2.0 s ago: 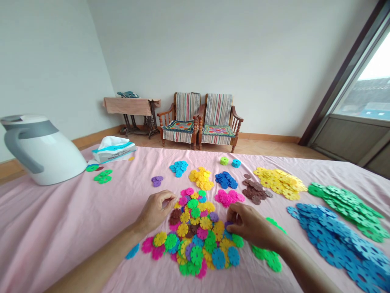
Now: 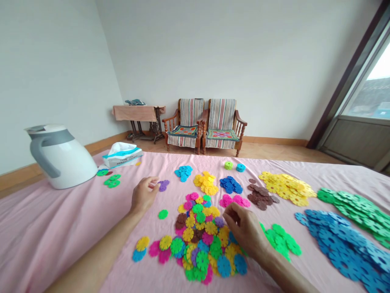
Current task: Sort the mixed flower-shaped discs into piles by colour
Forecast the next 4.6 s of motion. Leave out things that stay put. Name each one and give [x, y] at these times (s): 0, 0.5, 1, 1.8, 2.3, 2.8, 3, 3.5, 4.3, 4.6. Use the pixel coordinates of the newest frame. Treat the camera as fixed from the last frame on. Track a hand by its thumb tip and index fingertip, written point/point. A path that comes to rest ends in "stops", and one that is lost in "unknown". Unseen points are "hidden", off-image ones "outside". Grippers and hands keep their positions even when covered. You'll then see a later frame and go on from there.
purple flower disc: [219, 222] [219, 222] [219, 222] [219, 222] [221, 223] [209, 209] [205, 203] [167, 177] [170, 180] [170, 180]
left hand: [159, 185]/[159, 181] [191, 207]/[194, 203] [190, 200]/[192, 201] [203, 208]/[206, 209] [219, 222]/[221, 225] [215, 220]/[217, 224] [201, 201]/[202, 206] [170, 180]/[171, 175] [181, 222]/[183, 221] [191, 232]/[194, 221]
right hand: [226, 215]/[228, 223] [224, 218]/[228, 227] [224, 219]/[226, 228] [229, 209]/[237, 223] [229, 210]/[236, 223] [228, 211]/[236, 224] [228, 211]/[236, 223] [228, 212]/[236, 224] [227, 213]/[233, 226] [227, 214]/[232, 226]

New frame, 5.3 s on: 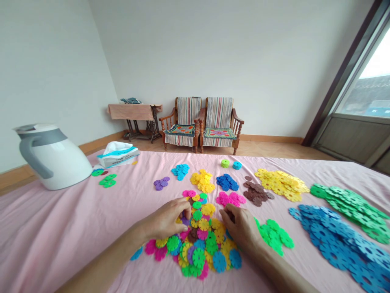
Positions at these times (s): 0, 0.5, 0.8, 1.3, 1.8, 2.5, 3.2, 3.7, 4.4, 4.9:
purple flower disc: [185, 220] [173, 195] [158, 187] [156, 187] [156, 187] [156, 187] hidden hidden hidden hidden
left hand: [184, 227]/[187, 220] [173, 193]/[172, 192] [158, 182]/[158, 181] [197, 215]/[207, 208] [197, 223]/[205, 216] [200, 206]/[202, 211] [170, 195]/[173, 190] [142, 271]/[155, 233] [173, 274]/[178, 225] [190, 253]/[193, 220]
right hand: [222, 212]/[227, 223] [222, 212]/[229, 222] [223, 212]/[229, 223] [222, 212]/[228, 222] [222, 213]/[228, 223] [222, 213]/[227, 223] [223, 211]/[228, 222] [241, 242]/[235, 233] [246, 271]/[228, 238] [221, 261]/[207, 227]

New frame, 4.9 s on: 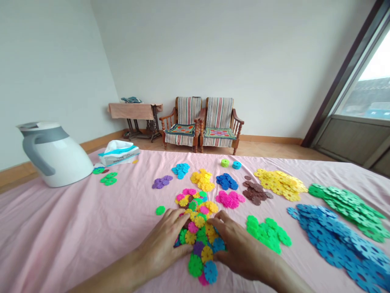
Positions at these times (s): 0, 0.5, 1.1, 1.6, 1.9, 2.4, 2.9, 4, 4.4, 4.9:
pile of mixed-colour flower discs: [198, 230] [196, 231] [189, 227] stops
brown flower disc: hidden hidden hidden hidden [201, 214] [229, 193] [257, 191] hidden hidden hidden
left hand: [190, 249]/[194, 218] [186, 204]/[193, 196] [181, 202]/[185, 200] [188, 207]/[194, 207] [195, 217]/[200, 216] [182, 197]/[183, 196] [181, 196]/[182, 197] stops
right hand: [220, 257]/[207, 225] [214, 221]/[202, 211] [202, 241]/[190, 236] [211, 220]/[204, 220] [207, 223]/[204, 221] [234, 196]/[235, 199] [256, 187]/[256, 188] [192, 229]/[192, 226] [193, 235]/[194, 231] [199, 215]/[197, 223]

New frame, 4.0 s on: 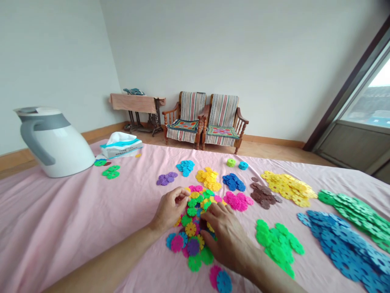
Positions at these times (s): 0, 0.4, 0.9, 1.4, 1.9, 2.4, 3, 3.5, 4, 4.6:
brown flower disc: [203, 224] [202, 228] [208, 219] [265, 187] hidden hidden hidden hidden hidden hidden
brown flower disc: hidden hidden hidden hidden hidden hidden [195, 209] [196, 222] [254, 186] hidden
right hand: [202, 231]/[202, 228] [203, 237]/[204, 233] [210, 217]/[207, 224] [265, 185]/[263, 189] [244, 190]/[240, 192] [202, 216]/[196, 220] [196, 216]/[194, 209] [198, 219]/[199, 225] [255, 184]/[252, 183] [253, 186]/[250, 183]

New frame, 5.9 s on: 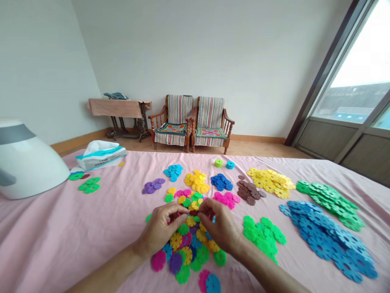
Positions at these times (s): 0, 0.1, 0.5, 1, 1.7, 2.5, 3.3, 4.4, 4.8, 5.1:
brown flower disc: [193, 212] [203, 202] [250, 188] hidden hidden hidden hidden hidden hidden hidden
brown flower disc: hidden hidden [182, 208] [182, 209] [192, 215] [249, 186] hidden hidden hidden hidden
left hand: [186, 214]/[189, 215] [184, 211]/[186, 212] [177, 205]/[179, 207] [184, 214]/[187, 205] [188, 214]/[188, 218] [172, 197]/[174, 200] [168, 197]/[170, 196] [182, 211]/[183, 217] [180, 209]/[182, 212] [181, 211]/[185, 207]
right hand: [204, 212]/[201, 214] [212, 204]/[210, 205] [255, 185]/[255, 187] [240, 186]/[237, 188] [197, 221]/[193, 219] [251, 183]/[251, 182] [202, 220]/[190, 222] [202, 225]/[188, 227] [208, 227]/[194, 234] [208, 222]/[192, 220]

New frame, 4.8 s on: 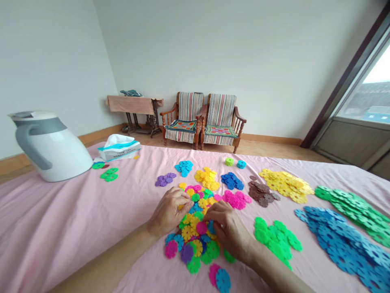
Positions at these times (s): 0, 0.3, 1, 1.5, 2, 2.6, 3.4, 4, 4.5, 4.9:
dark blue flower disc: hidden hidden [198, 206] [200, 211] [204, 211] [226, 190] [229, 184] hidden hidden hidden
left hand: [192, 203]/[193, 206] [193, 204]/[197, 201] [192, 208]/[203, 200] [197, 216]/[200, 208] [199, 212]/[204, 210] [186, 193]/[189, 195] [184, 192]/[185, 195] [185, 197]/[191, 194] [179, 196]/[187, 190] [177, 195]/[184, 189]
right hand: [219, 223]/[205, 228] [218, 218]/[203, 215] [216, 216]/[206, 218] [214, 215]/[206, 216] [213, 215]/[206, 214] [229, 192]/[228, 194] [216, 197]/[206, 193] [220, 201]/[209, 197] [212, 200]/[199, 192] [207, 205]/[190, 200]

